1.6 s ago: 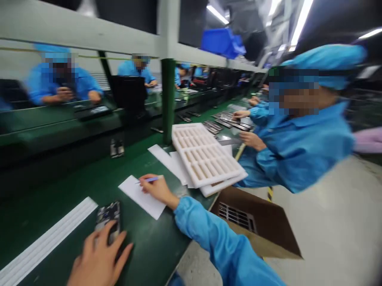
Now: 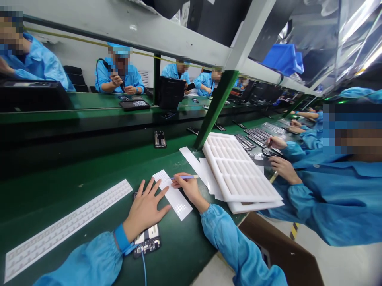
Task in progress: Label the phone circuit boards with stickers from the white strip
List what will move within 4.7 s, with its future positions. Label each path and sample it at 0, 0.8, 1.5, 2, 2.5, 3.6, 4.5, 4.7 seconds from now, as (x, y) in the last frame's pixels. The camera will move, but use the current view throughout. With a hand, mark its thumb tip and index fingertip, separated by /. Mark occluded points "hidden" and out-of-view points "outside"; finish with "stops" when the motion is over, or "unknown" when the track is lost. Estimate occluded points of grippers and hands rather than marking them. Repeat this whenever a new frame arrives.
purple tweezers: (186, 177) (159, 197) (157, 197) (129, 192) (102, 193) (172, 236) (174, 239) (174, 240)
left hand: (170, 206)/(170, 186) (132, 230)/(139, 209) (134, 224)/(138, 204) (99, 243)/(103, 222) (89, 247)/(90, 227) (124, 269)/(136, 257) (134, 274)/(145, 257) (134, 275)/(148, 253)
right hand: (175, 175)/(175, 177) (144, 197)/(147, 200) (141, 198)/(146, 201) (107, 199)/(116, 198) (79, 207)/(89, 206) (154, 240)/(154, 239) (158, 242)/(156, 244) (157, 243)/(155, 245)

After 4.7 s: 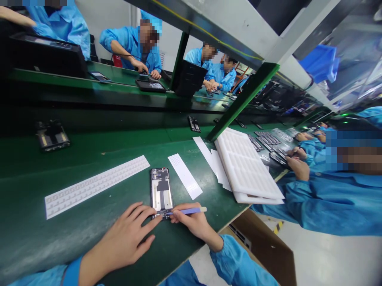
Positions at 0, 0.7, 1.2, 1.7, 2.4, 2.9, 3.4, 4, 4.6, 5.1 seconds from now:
purple tweezers: (188, 211) (187, 212) (187, 215) (188, 211) (194, 165) (199, 161) (207, 157) (198, 159) stops
phone frame with circuit board: (161, 193) (161, 193) (161, 193) (161, 193) (165, 166) (166, 146) (167, 121) stops
phone frame with circuit board: (53, 135) (53, 135) (53, 135) (53, 135) (53, 135) (53, 135) (105, 123) (182, 181) (169, 190) (169, 190)
left hand: (152, 233)/(165, 218) (153, 235)/(161, 219) (150, 235)/(161, 218) (155, 233)/(164, 214) (168, 181)/(170, 180) (164, 131)/(161, 132) (111, 131)/(100, 121) (175, 200)/(180, 195) (183, 183)/(184, 171) (181, 183)/(183, 171)
right hand: (174, 211)/(170, 213) (173, 215)/(169, 213) (172, 215)/(168, 217) (175, 211)/(171, 213) (188, 161)/(184, 160) (193, 156)/(189, 157) (200, 151)/(196, 153) (189, 158)/(188, 161) (187, 160)/(186, 162) (187, 160)/(185, 162)

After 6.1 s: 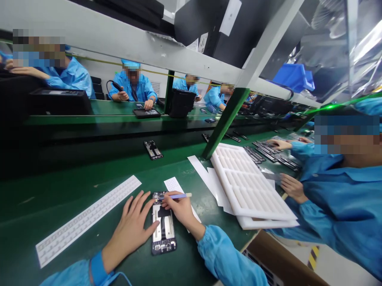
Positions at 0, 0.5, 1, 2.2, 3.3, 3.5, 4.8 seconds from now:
purple tweezers: (177, 196) (176, 197) (176, 196) (121, 198) (121, 198) (133, 194) (190, 238)
left hand: (154, 219)/(154, 200) (155, 219)/(154, 202) (155, 218)/(154, 201) (109, 252)/(106, 229) (110, 250)/(107, 228) (108, 251)/(107, 228) (155, 269)/(163, 244)
right hand: (164, 195)/(164, 196) (163, 199)/(163, 199) (163, 198)/(163, 199) (103, 209)/(105, 210) (100, 209)/(105, 208) (112, 200)/(116, 200) (173, 241)/(172, 240)

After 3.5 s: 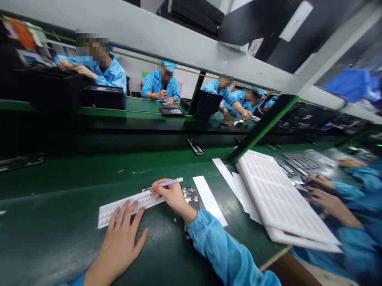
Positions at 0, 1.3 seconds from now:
purple tweezers: (169, 183) (220, 233)
left hand: (145, 227)/(144, 208) (186, 253)/(194, 233)
right hand: (153, 185)/(154, 186) (205, 233)/(201, 232)

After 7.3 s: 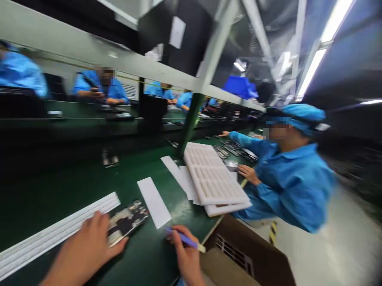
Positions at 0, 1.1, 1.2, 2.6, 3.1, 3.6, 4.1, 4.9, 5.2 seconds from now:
purple tweezers: (186, 239) (163, 184) (163, 184) (161, 184) (162, 185) (159, 195) (143, 208) (149, 201) (129, 190)
right hand: (172, 231)/(167, 230) (149, 185)/(151, 187) (149, 185)/(151, 188) (149, 186)/(150, 189) (149, 186)/(150, 189) (143, 196)/(144, 198) (126, 212)/(128, 214) (132, 202)/(134, 205) (109, 199)/(114, 199)

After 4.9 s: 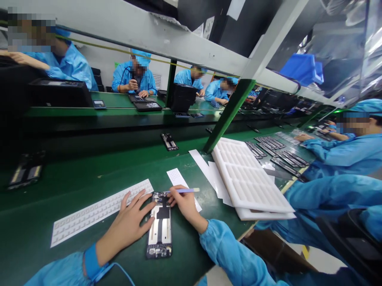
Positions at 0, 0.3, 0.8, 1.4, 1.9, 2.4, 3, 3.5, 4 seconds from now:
purple tweezers: (184, 191) (166, 178) (124, 188) (121, 192) (130, 186) (189, 244) (184, 246) stops
left hand: (150, 216)/(156, 203) (149, 220)/(153, 209) (121, 239)/(124, 225) (124, 238)/(126, 224) (120, 238)/(124, 225) (145, 263)/(156, 248) (146, 267)/(159, 253) stops
right hand: (169, 189)/(169, 192) (150, 183)/(153, 184) (106, 198)/(108, 200) (103, 202)/(104, 204) (112, 191)/(116, 192) (171, 243)/(170, 245) (166, 249)/(163, 251) stops

